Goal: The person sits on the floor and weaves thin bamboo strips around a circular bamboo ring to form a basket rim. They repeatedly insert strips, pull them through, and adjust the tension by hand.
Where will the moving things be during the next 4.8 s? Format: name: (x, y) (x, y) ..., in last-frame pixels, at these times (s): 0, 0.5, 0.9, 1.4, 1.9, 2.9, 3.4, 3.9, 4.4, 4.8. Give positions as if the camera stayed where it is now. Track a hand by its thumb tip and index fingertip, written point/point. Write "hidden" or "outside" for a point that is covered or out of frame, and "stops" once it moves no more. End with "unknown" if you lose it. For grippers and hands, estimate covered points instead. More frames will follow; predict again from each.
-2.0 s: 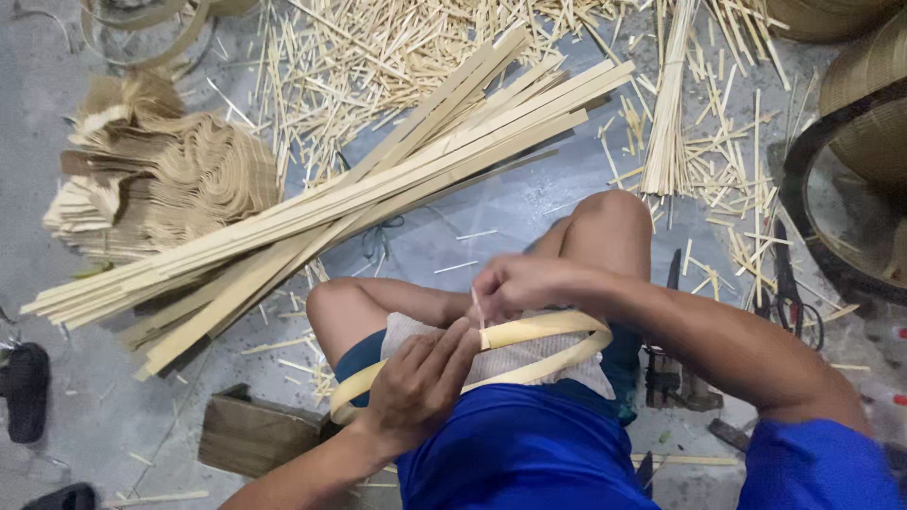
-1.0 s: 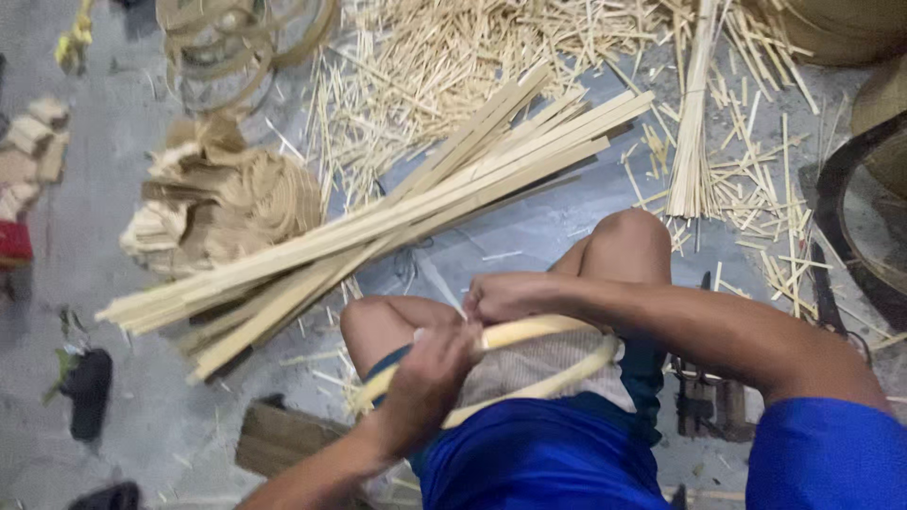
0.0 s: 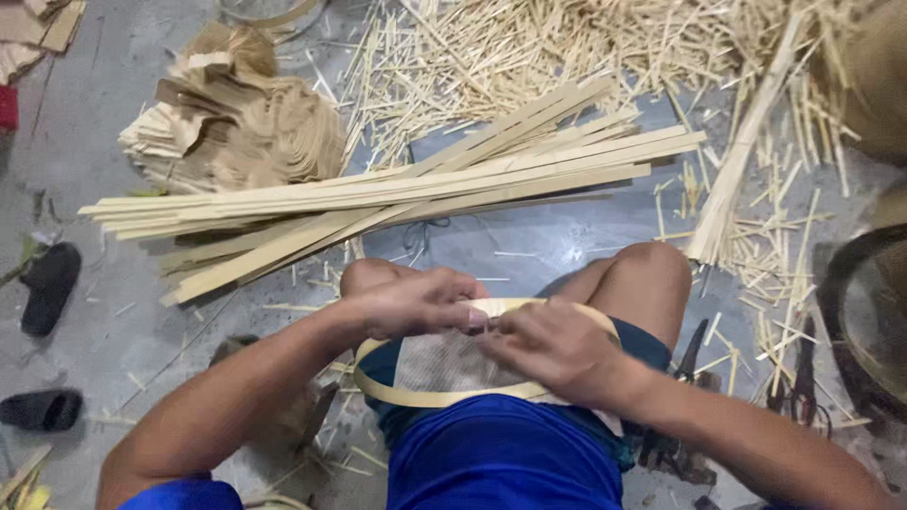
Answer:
bamboo ring: (485, 351) (496, 365) (497, 353) (491, 349) (483, 345) (482, 310) (417, 222) (416, 237) (420, 254) (420, 262)
thin bamboo binding strip: (490, 323) (478, 271) (495, 387) (493, 353) (485, 306) (443, 270) (419, 266) (423, 269) (420, 286) (428, 292)
left hand: (484, 325)/(491, 318) (479, 338)/(491, 307) (493, 330)/(487, 302) (483, 318)/(491, 307) (471, 326)/(480, 307) (422, 206)/(428, 213) (400, 261)/(404, 254) (402, 279)/(404, 276) (405, 292)/(401, 291) (413, 301)/(412, 301)
right hand: (512, 336)/(501, 320) (489, 290)/(495, 292) (501, 327)/(494, 316) (523, 357)/(505, 343) (497, 306)/(496, 296) (452, 272)/(434, 253) (435, 284)/(434, 264) (427, 285)/(429, 263) (436, 297)/(431, 278) (430, 303)/(429, 307)

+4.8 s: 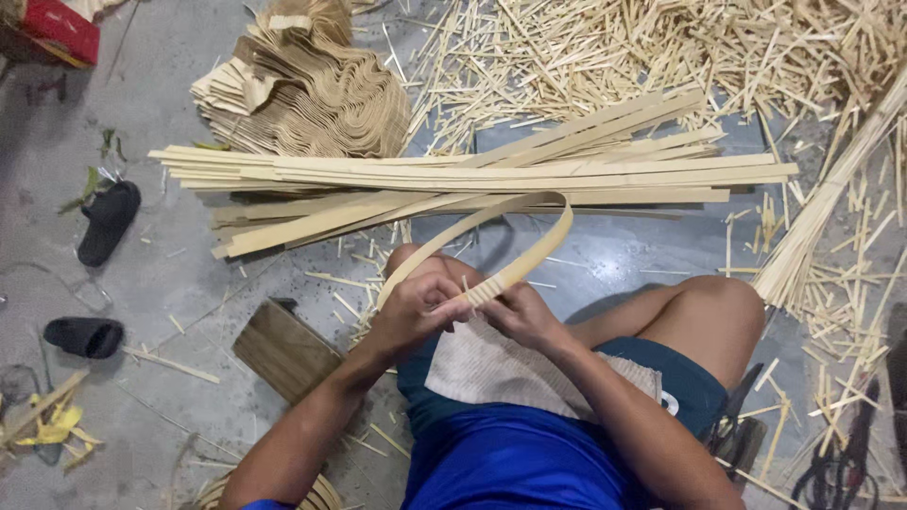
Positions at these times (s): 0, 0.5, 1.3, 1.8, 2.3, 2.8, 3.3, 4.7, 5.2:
bamboo ring: (475, 262) (490, 310) (567, 344) (580, 353) (497, 301) (605, 232) (660, 325) outside outside
thin bamboo binding strip: (475, 293) (498, 301) (560, 295) (664, 236) hidden hidden hidden hidden hidden
left hand: (465, 303)/(463, 303) (487, 325)/(485, 330) (525, 246)/(543, 244) (452, 206)/(481, 198) (440, 155)/(431, 162) (443, 185)/(449, 160) (461, 255)/(458, 212) (468, 148)/(460, 134) (463, 180)/(462, 169)
right hand: (475, 304)/(473, 308) (490, 278)/(498, 268) (562, 301)/(558, 287) (687, 223)/(706, 174) (601, 271)/(607, 229) (663, 214)/(719, 174) (639, 169)/(677, 178) (702, 242)/(691, 224) (692, 246)/(682, 230)

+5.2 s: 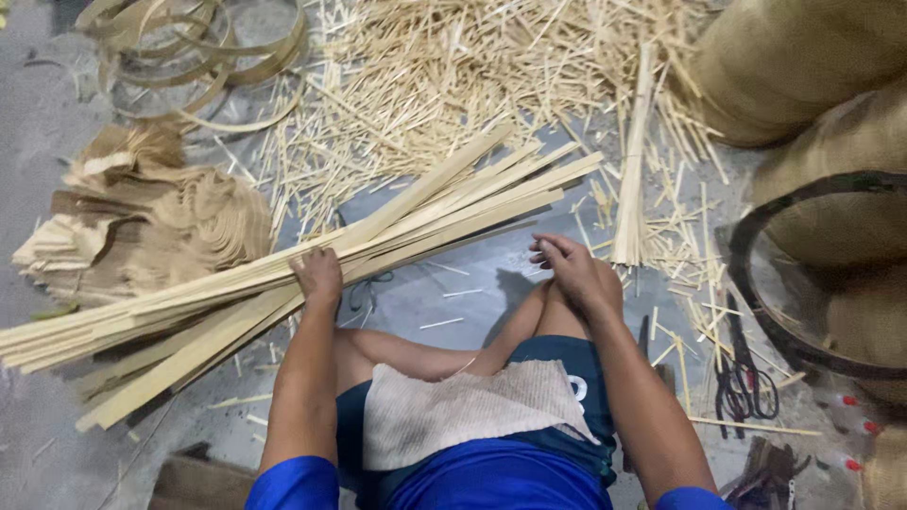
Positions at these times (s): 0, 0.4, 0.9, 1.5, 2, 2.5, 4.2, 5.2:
long flat bamboo slat: hidden (321, 266) (348, 278) (436, 293) (428, 286) (413, 279) hidden outside
flexible flat bamboo rim strip: hidden hidden hidden hidden hidden hidden (356, 274) (392, 328)
left hand: (334, 248)/(332, 238) (329, 260)/(332, 256) (324, 298)/(329, 283) (355, 319)/(359, 305) (352, 302)/(356, 294) (193, 338)/(207, 317) (373, 277)/(372, 268) (116, 469)/(134, 431)
right hand: (537, 237)/(526, 227) (522, 242)/(512, 235) (498, 266)/(488, 268) (510, 263)/(502, 256) (506, 251)/(497, 246) (545, 233)/(537, 229) (519, 305)/(505, 299) unknown

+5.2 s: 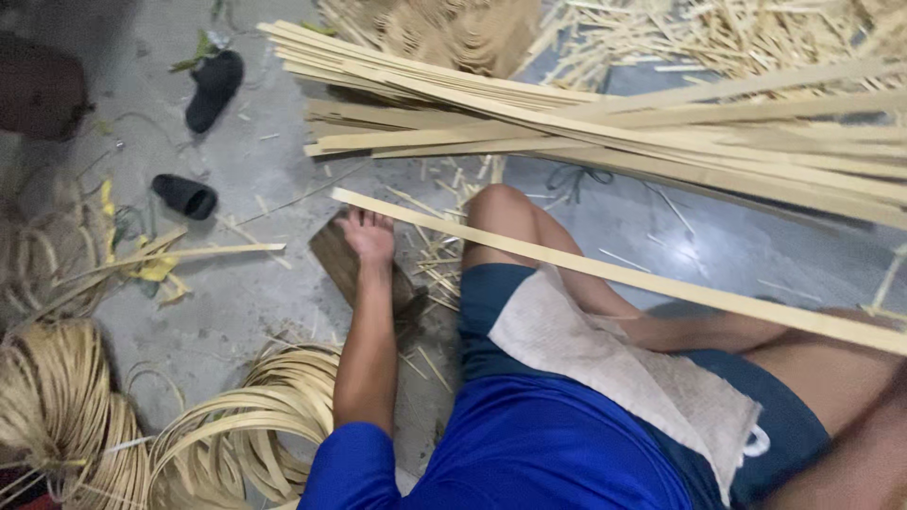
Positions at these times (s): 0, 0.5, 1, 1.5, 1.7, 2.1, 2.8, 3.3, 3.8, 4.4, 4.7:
flexible flat bamboo rim strip: (603, 250) (598, 286) (600, 405) (623, 390) (622, 398) (620, 407) (612, 413) (604, 402) (647, 412) (652, 417) (636, 422)
thin bamboo binding strip: hidden hidden hidden hidden hidden hidden hidden hidden outside outside (673, 391)
left hand: (328, 206)/(349, 184) (297, 128)/(314, 108) (602, 193)/(606, 201) (639, 356)/(653, 340) (634, 367)/(652, 353) (620, 371)/(635, 353) (593, 380)/(623, 366) (579, 356)/(614, 342) (630, 387)/(677, 379) (644, 401)/(690, 377) (628, 418)/(671, 395)

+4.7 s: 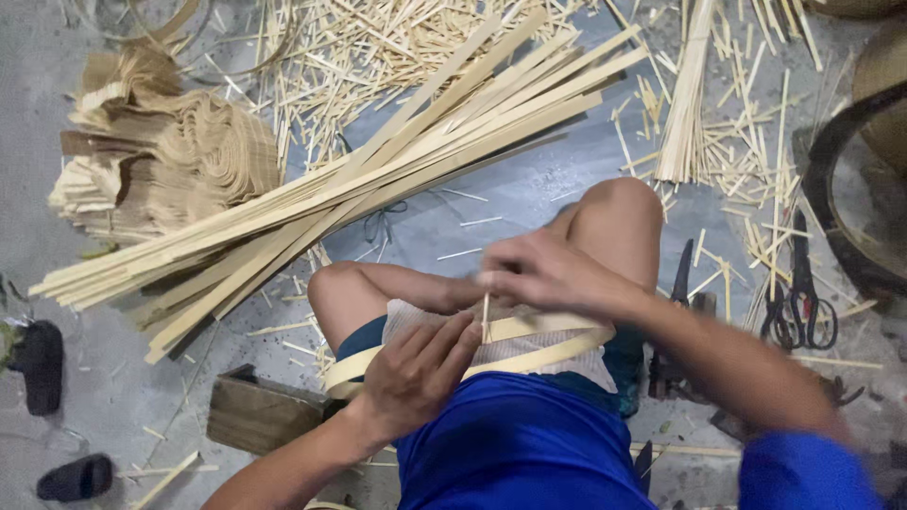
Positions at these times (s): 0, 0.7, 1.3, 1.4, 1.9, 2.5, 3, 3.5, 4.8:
flexible flat bamboo rim strip: (468, 354) (460, 350) (460, 353) (459, 346) (459, 338) (460, 333) (455, 312) (448, 307) (455, 322)
thin bamboo binding strip: (486, 312) (466, 330) (454, 304) (460, 312) (443, 285) (422, 334) (462, 341) (437, 266) (442, 273)
left hand: (464, 356)/(473, 318) (440, 352)/(453, 319) (453, 349)/(457, 321) (451, 338)/(457, 322) (450, 333)/(443, 303) (445, 309)/(436, 277) (446, 282)/(448, 278) (440, 275)/(449, 263) (438, 311)/(438, 278)
right hand: (486, 298)/(493, 303) (498, 372)/(475, 358) (444, 290)/(458, 296) (455, 287)/(470, 286) (424, 274)/(437, 265) (442, 287)/(441, 277) (481, 318)/(453, 300) (460, 277)/(447, 270) (412, 243)/(432, 243)

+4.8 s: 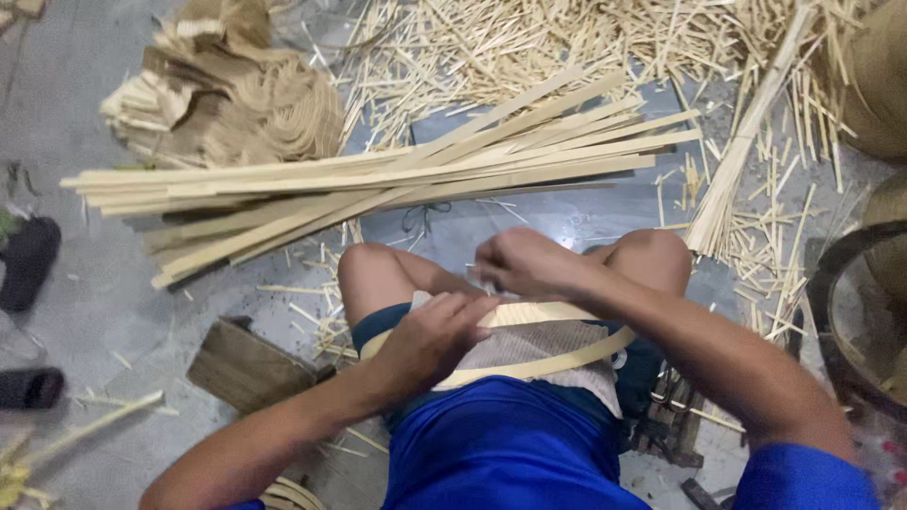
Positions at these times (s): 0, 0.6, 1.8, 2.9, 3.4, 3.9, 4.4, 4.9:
flexible flat bamboo rim strip: (496, 344) (495, 345) (435, 208) (451, 254) (453, 262) (438, 198) (501, 271) (466, 253)
thin bamboo binding strip: (490, 295) (488, 298) (431, 243) hidden hidden hidden hidden hidden
left hand: (484, 329)/(488, 298) (484, 325)/(477, 296) (413, 253)/(420, 245) (451, 296)/(457, 298) (456, 309)/(460, 310) (443, 231)/(443, 221) (477, 258)/(495, 243) (402, 208)/(425, 200)
right hand: (471, 259)/(488, 265) (467, 272)/(476, 265) (439, 262)/(443, 247) (448, 279)/(454, 267) (442, 282)/(453, 278) (495, 241)/(493, 237) (497, 279)/(487, 275) (583, 215)/(589, 190)

